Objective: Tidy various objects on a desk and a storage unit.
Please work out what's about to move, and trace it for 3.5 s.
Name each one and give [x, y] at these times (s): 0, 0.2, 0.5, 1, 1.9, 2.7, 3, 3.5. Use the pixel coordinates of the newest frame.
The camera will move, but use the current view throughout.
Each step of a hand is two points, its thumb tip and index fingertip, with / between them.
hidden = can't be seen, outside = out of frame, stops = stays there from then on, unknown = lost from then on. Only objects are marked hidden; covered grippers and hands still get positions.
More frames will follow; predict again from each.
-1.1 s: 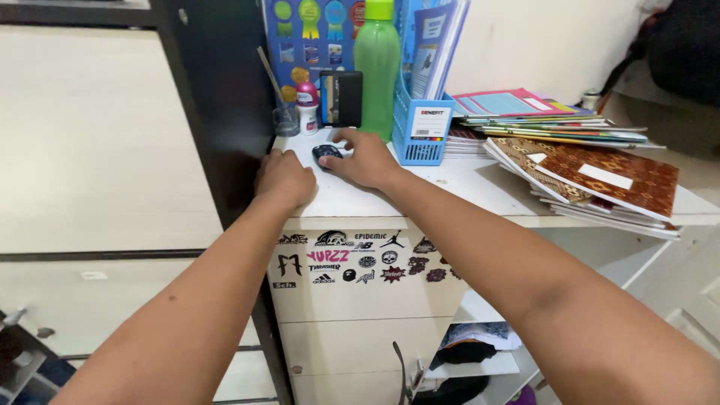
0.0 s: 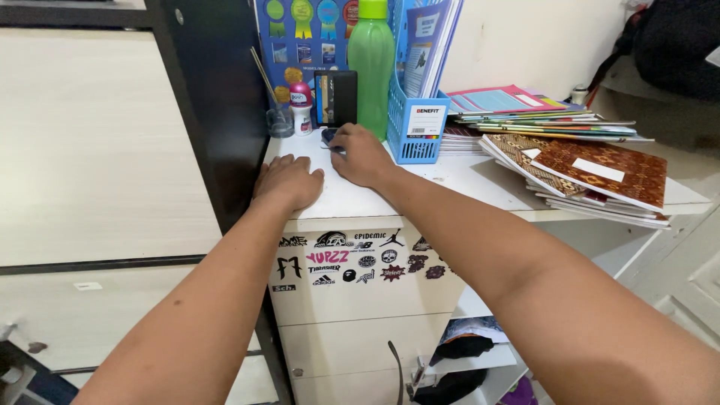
bunch of thin blue-covered books: [430, 51] [430, 51] [430, 51] [430, 51] [438, 48] [426, 43] [419, 38] [424, 35]
left hand: [320, 171]/[305, 157] [319, 171]/[305, 157] [319, 172]/[304, 159] [321, 171]/[305, 156] [393, 177]/[376, 161] [399, 177]/[379, 160] stops
right hand: [333, 156]/[333, 147] [332, 158]/[332, 144] [336, 158]/[340, 143] [341, 134]/[346, 139] [427, 89]/[435, 87] [420, 79]/[431, 83] [413, 76]/[434, 75] [412, 70]/[429, 76]

